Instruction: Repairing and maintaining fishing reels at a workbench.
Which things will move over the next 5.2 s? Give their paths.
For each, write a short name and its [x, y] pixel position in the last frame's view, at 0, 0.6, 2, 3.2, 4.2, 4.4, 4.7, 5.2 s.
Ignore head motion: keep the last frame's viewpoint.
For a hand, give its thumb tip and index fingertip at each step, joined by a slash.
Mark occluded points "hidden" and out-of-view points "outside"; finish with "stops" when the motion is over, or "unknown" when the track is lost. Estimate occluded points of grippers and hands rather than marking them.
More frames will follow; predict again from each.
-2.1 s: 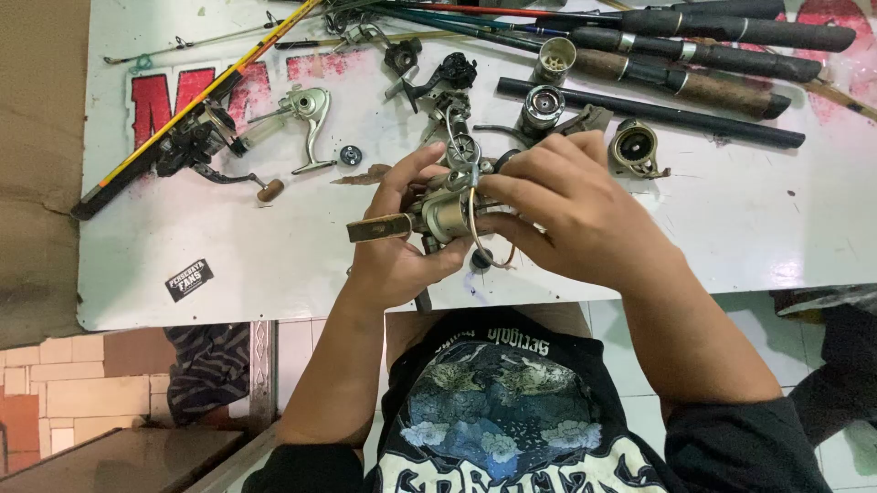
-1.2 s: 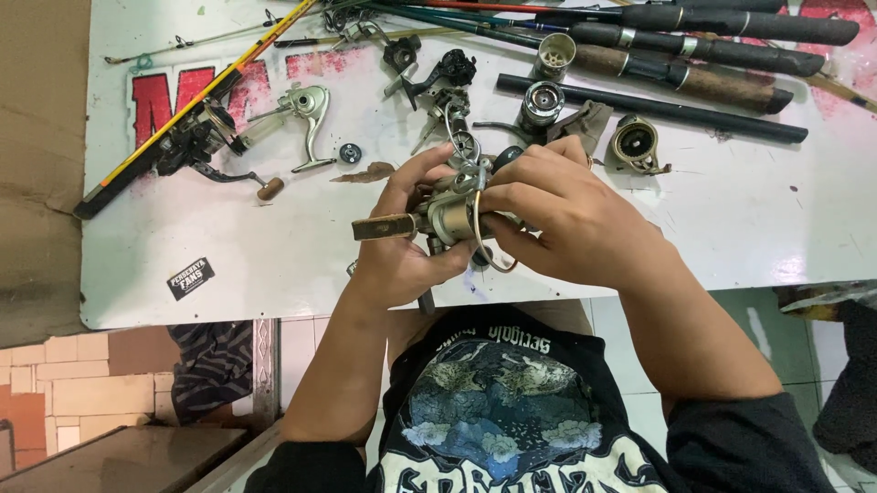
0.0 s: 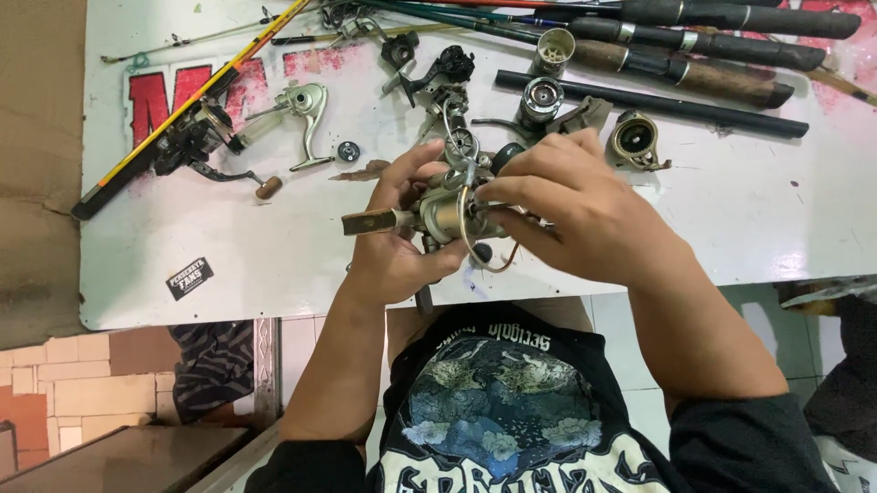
right hand: [491, 216]/[484, 197] [483, 225]/[486, 203] [474, 219]/[477, 204] [480, 225]/[479, 213] [488, 228]/[498, 213] [482, 214]/[498, 209] [486, 210]/[485, 211] [486, 208]/[482, 210]

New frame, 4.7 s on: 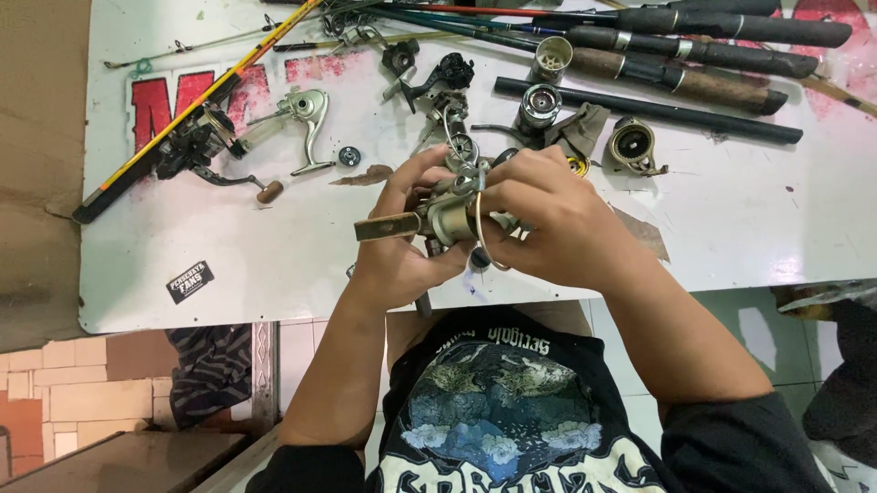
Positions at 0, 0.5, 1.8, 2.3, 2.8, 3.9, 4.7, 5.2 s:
left hand: [476, 237]/[443, 146] [474, 240]/[441, 148] [475, 242]/[449, 151] [476, 240]/[447, 150] [464, 255]/[445, 152] [473, 252]/[450, 154] [461, 256]/[447, 150] [463, 256]/[457, 155]
right hand: [486, 213]/[485, 214] [486, 211]/[482, 213] [490, 220]/[491, 215] [485, 217]/[487, 217] [484, 225]/[478, 214] [488, 229]/[504, 209] [490, 223]/[481, 213] [486, 216]/[501, 215]

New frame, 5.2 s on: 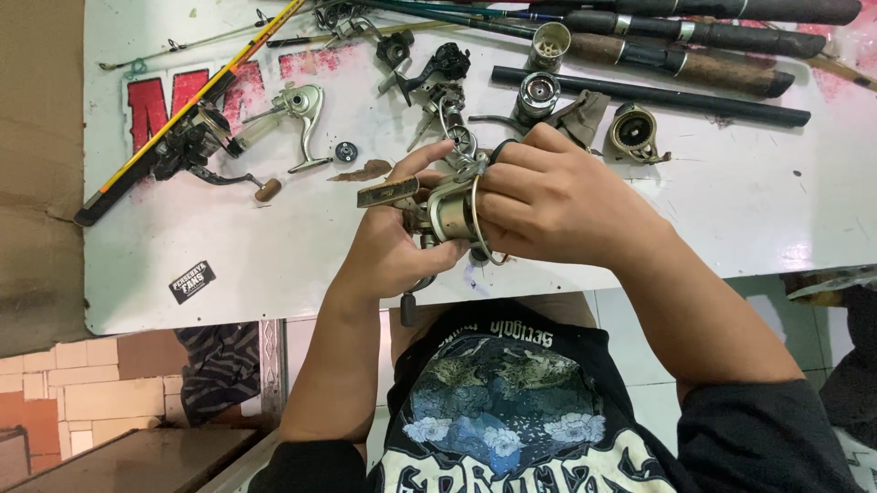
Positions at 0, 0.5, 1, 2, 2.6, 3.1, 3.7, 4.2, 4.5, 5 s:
champagne-gold spinning reel: [448, 212] [443, 208] [437, 212] [437, 217] [433, 220] [427, 222] [439, 216] [409, 207] [357, 200] [359, 209]
left hand: [459, 251]/[449, 149] [458, 246]/[437, 143] [460, 247]/[428, 146] [455, 254]/[429, 151] [450, 254]/[422, 154] [451, 254]/[416, 150] [455, 232]/[431, 149] [436, 234]/[400, 159] [357, 209]/[352, 169] [366, 224]/[346, 186]
right hand: [480, 210]/[495, 209] [477, 206]/[476, 200] [475, 214]/[469, 203] [470, 222]/[473, 208] [471, 224]/[473, 208] [476, 233]/[465, 212] [478, 214]/[479, 201] [511, 187]/[512, 168] [505, 213]/[507, 208] [532, 174]/[529, 151]

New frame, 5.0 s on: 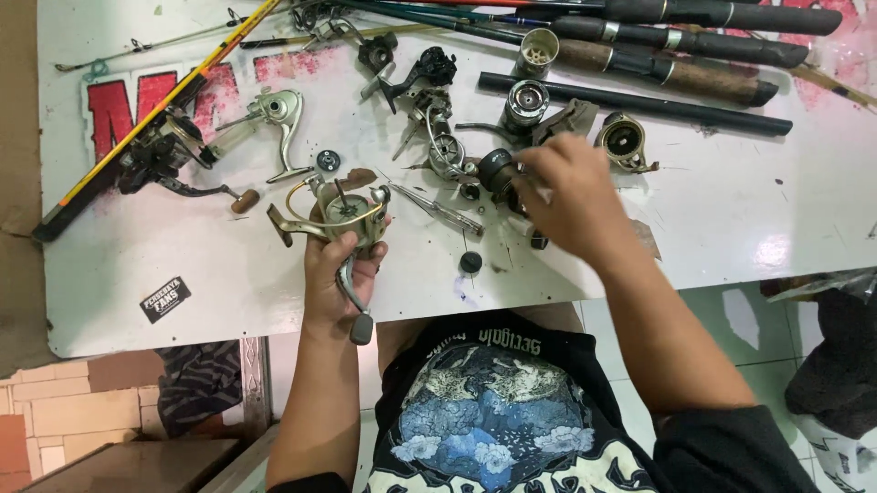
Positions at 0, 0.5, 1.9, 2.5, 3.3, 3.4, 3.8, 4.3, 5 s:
champagne-gold spinning reel: [345, 219] [366, 221] [412, 230] [418, 231] [425, 231] [422, 231] [415, 230] [375, 220] [325, 230]
black reel spool: [497, 170] [509, 152] [482, 232] [461, 267] [479, 267] [474, 265] [471, 265] [400, 206] [338, 208]
left hand: [352, 234]/[331, 195] [381, 243]/[350, 190] [434, 257]/[412, 189] [437, 266]/[425, 181] [457, 263]/[431, 188] [463, 272]/[432, 181] [454, 274]/[430, 183] [394, 227]/[382, 174] [338, 245]/[320, 198]
right hand: [520, 182]/[518, 159] [494, 182]/[506, 125] [486, 247]/[465, 187] [495, 246]/[475, 189] [477, 248]/[463, 187] [475, 250]/[463, 185] [465, 254]/[455, 175] [498, 171]/[500, 127] [530, 205]/[530, 199]

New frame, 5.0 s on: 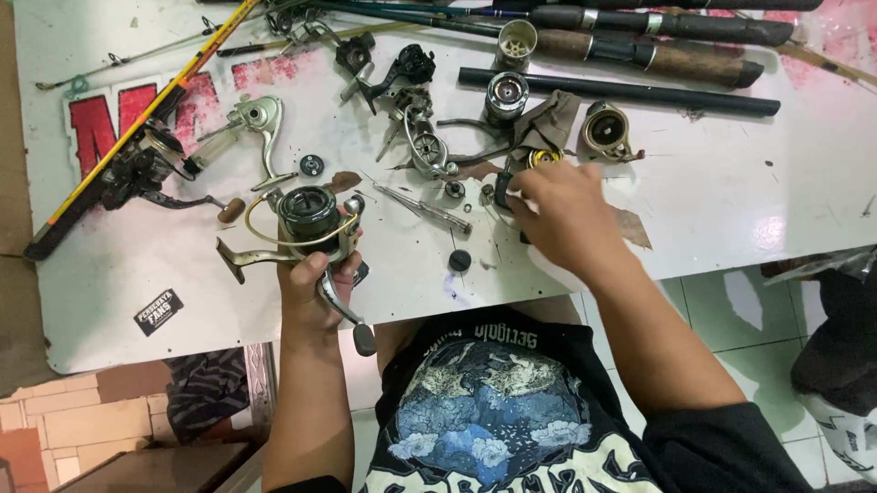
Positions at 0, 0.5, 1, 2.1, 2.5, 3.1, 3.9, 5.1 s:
champagne-gold spinning reel: [307, 237] [328, 248] [367, 258] [377, 259] [378, 268] [374, 263] stops
black reel spool: [308, 215] [339, 229] [404, 242] [415, 240] [415, 252] [416, 248] stops
small metallic drag knob: [489, 194] [482, 197] [474, 199] [439, 232] [450, 244] [446, 242] [445, 231] [445, 240]
left hand: [320, 251]/[300, 205] [346, 266]/[321, 219] [415, 283]/[369, 213] [416, 285]/[384, 218] [428, 287]/[392, 229] [418, 282]/[382, 226] [420, 279]/[389, 209] [417, 285]/[394, 222]
right hand: [514, 200]/[513, 195] [455, 194]/[465, 189] [494, 200]/[483, 170] [456, 253]/[443, 236] [444, 267]/[451, 232] [442, 282]/[435, 223] [446, 254]/[439, 216] [446, 274]/[433, 203]

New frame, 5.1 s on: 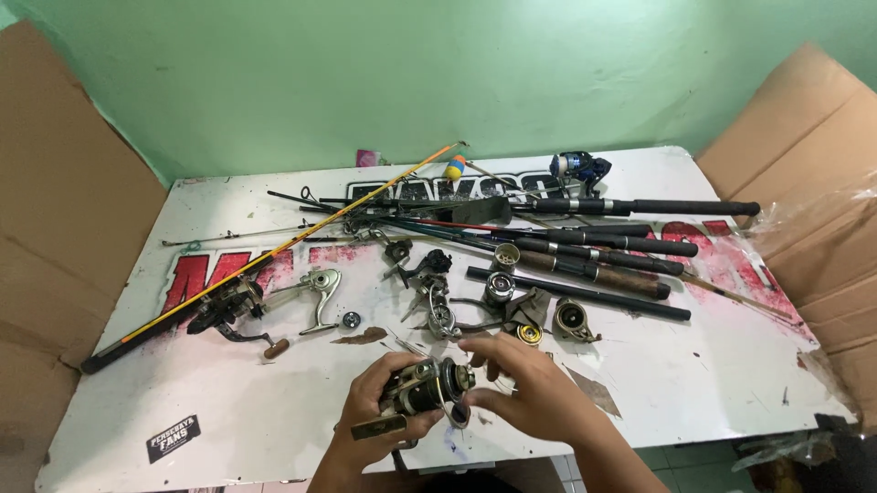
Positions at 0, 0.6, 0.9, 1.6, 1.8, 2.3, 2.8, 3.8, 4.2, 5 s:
left hand: [436, 419]/[424, 364] [437, 420]/[425, 363] [439, 413]/[426, 358] [441, 407]/[427, 354] [447, 400]/[430, 343] [447, 396]/[428, 345] [446, 399]/[429, 348] stops
right hand: [464, 404]/[459, 348] [466, 394]/[464, 373] [467, 379]/[486, 381] [477, 368]/[486, 377] [473, 371]/[472, 354] [471, 386]/[470, 357] [472, 379]/[474, 356] [473, 377]/[473, 355] [468, 384]/[467, 354] [466, 372]/[471, 363]

